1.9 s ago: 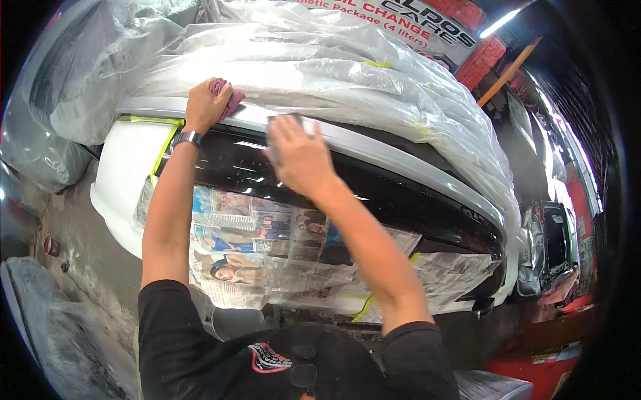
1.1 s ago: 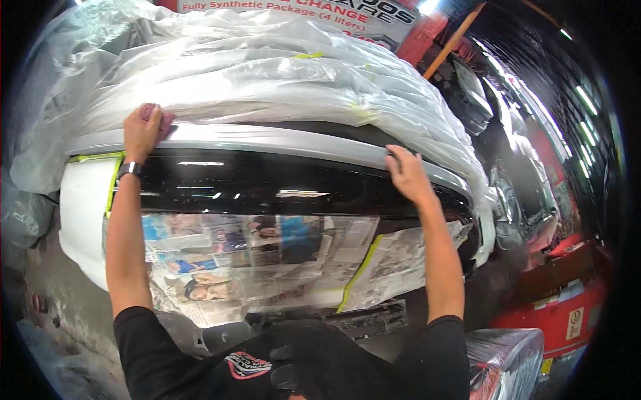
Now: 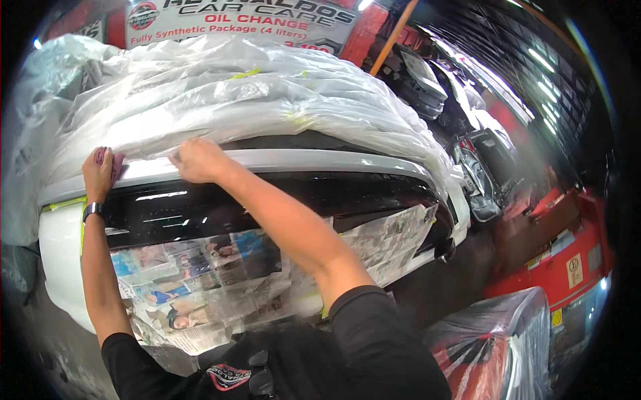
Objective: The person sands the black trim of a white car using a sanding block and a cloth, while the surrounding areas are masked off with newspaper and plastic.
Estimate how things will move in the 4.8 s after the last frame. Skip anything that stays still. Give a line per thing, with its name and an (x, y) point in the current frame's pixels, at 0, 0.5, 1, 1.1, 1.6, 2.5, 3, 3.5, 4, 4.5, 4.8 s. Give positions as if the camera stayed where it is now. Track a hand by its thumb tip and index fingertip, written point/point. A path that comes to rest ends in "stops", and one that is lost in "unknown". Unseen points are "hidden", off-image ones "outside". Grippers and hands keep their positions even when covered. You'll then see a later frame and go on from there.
dark gray sanding block: (177, 156) (278, 152) (339, 154) (352, 156) (280, 154) (354, 158) (319, 147) (224, 153) (212, 159) (343, 149) (172, 155)
right hand: (185, 161)/(194, 164) (270, 152)/(279, 159) (330, 154)/(325, 151) (344, 158)/(338, 152) (276, 161)/(272, 149) (343, 157)/(342, 153) (304, 147)/(319, 155) (222, 157)/(225, 157) (209, 172)/(209, 170) (331, 147)/(341, 154) (179, 166)/(179, 165)

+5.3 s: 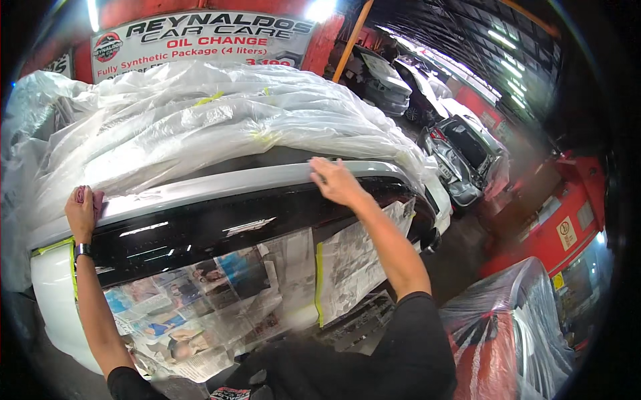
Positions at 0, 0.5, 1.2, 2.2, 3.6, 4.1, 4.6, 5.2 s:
dark gray sanding block: (320, 168) (232, 180) (305, 170) (144, 185) (138, 189) (223, 180) (290, 177) (311, 174)
right hand: (303, 176)/(302, 164) (222, 199)/(222, 177) (289, 183)/(288, 168) (154, 196)/(152, 194) (148, 196)/(149, 196) (217, 196)/(217, 185) (278, 206)/(266, 183) (299, 197)/(297, 178)

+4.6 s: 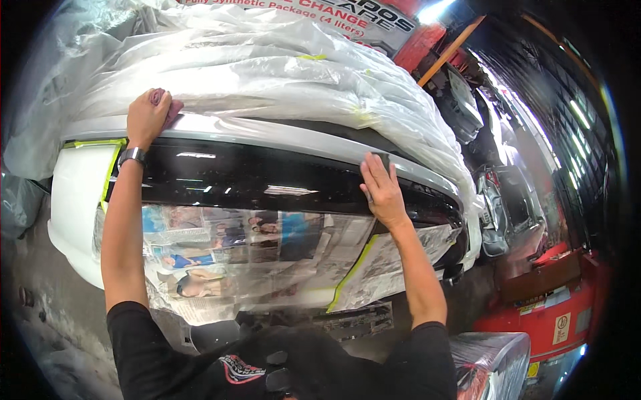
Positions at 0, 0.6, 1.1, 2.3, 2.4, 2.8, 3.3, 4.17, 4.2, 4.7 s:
crumpled maroon cloth: (166, 104) (159, 109) (335, 132) (358, 142) (358, 144) (358, 145) (366, 142) (359, 146) (355, 145) (258, 133)
dark gray sanding block: (379, 163) (394, 167) (372, 322) hidden hidden hidden hidden hidden hidden (343, 342)
left hand: (166, 93)/(159, 98) (165, 94)/(159, 102) (349, 133)/(332, 135) (369, 141)/(353, 139) (370, 141)/(355, 142) (370, 141)/(357, 147) (373, 144)/(362, 144) (365, 145)/(355, 148) (363, 144)/(353, 148) (273, 123)/(264, 119)
right hand: (355, 185)/(354, 160) (375, 184)/(381, 167) (370, 314)/(370, 310) (323, 324)/(321, 328) (322, 321)/(321, 327) (318, 333)/(319, 335) (329, 331)/(330, 331) (326, 330)/(326, 332) (326, 330)/(327, 332) (347, 336)/(345, 339)

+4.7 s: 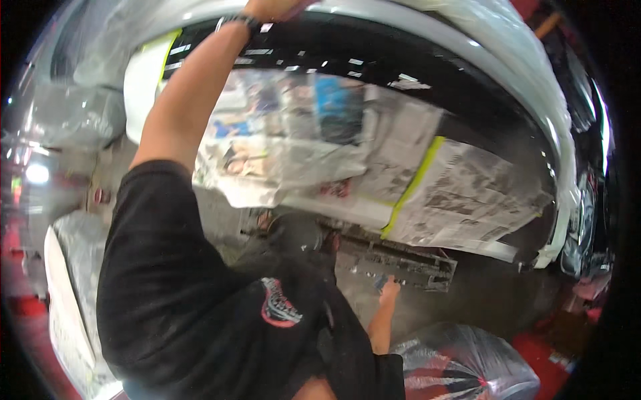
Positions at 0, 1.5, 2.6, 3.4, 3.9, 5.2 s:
crumpled maroon cloth: (298, 8) (286, 0) (287, 3) (285, 3) outside (158, 25)
dark gray sanding block: (384, 284) outside outside outside outside (223, 19)
left hand: outside outside (297, 17)/outside (293, 15)/outside outside (164, 23)/(162, 21)
right hand: (390, 278)/(389, 281) outside outside outside/(402, 5) outside (210, 27)/(225, 8)

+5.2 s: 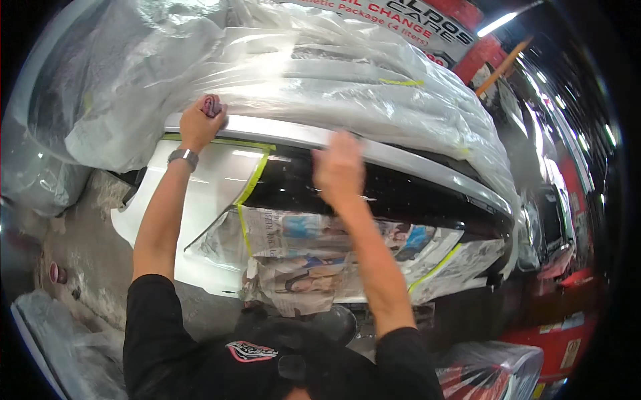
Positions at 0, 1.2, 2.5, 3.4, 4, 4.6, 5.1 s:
crumpled maroon cloth: (212, 108) (240, 80) (190, 98) (214, 88) (205, 109) (209, 109) (203, 108)
dark gray sanding block: (335, 150) (369, 152) (373, 150) (377, 150) (323, 136) (387, 154) (355, 140)
left hand: (224, 109)/(216, 103) (247, 95)/(240, 88) (189, 99)/(183, 97) (212, 95)/(206, 91) (220, 106)/(209, 110) (216, 103)/(207, 106) (214, 102)/(206, 104)
right hand: (319, 154)/(335, 135) (359, 152)/(366, 138) (353, 151)/(361, 138) (351, 149)/(360, 135) (307, 152)/(320, 135) (359, 161)/(368, 145) (342, 137)/(346, 137)

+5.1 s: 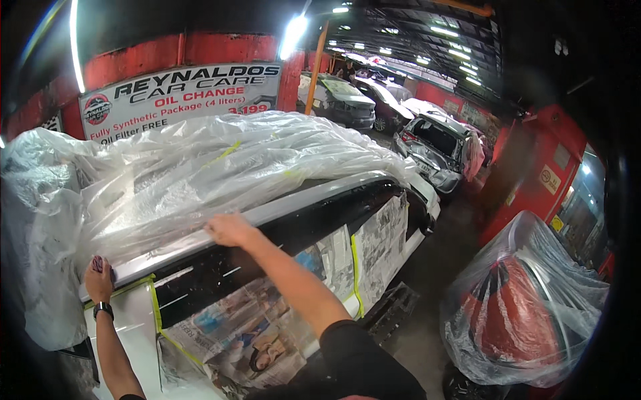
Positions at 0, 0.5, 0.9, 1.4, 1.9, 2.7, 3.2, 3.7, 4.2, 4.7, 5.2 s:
dark gray sanding block: (212, 228) (286, 176) (365, 149) (375, 148) (302, 179) (236, 216) (223, 218) (205, 227) (180, 237) (164, 241) (178, 238)
left hand: (105, 257)/(101, 262) (110, 257)/(107, 263) (104, 249)/(97, 250) (104, 249)/(96, 247) (106, 256)/(100, 254) (114, 254)/(107, 253) (112, 252)/(105, 253) stops
right hand: (201, 233)/(206, 230) (278, 165)/(281, 169) (369, 130)/(375, 110) (382, 130)/(384, 112) (299, 164)/(298, 163) (228, 219)/(234, 218) (209, 224)/(217, 222) (197, 228)/(206, 229) (178, 245)/(182, 243) (172, 251)/(172, 248) (181, 246)/(176, 243)

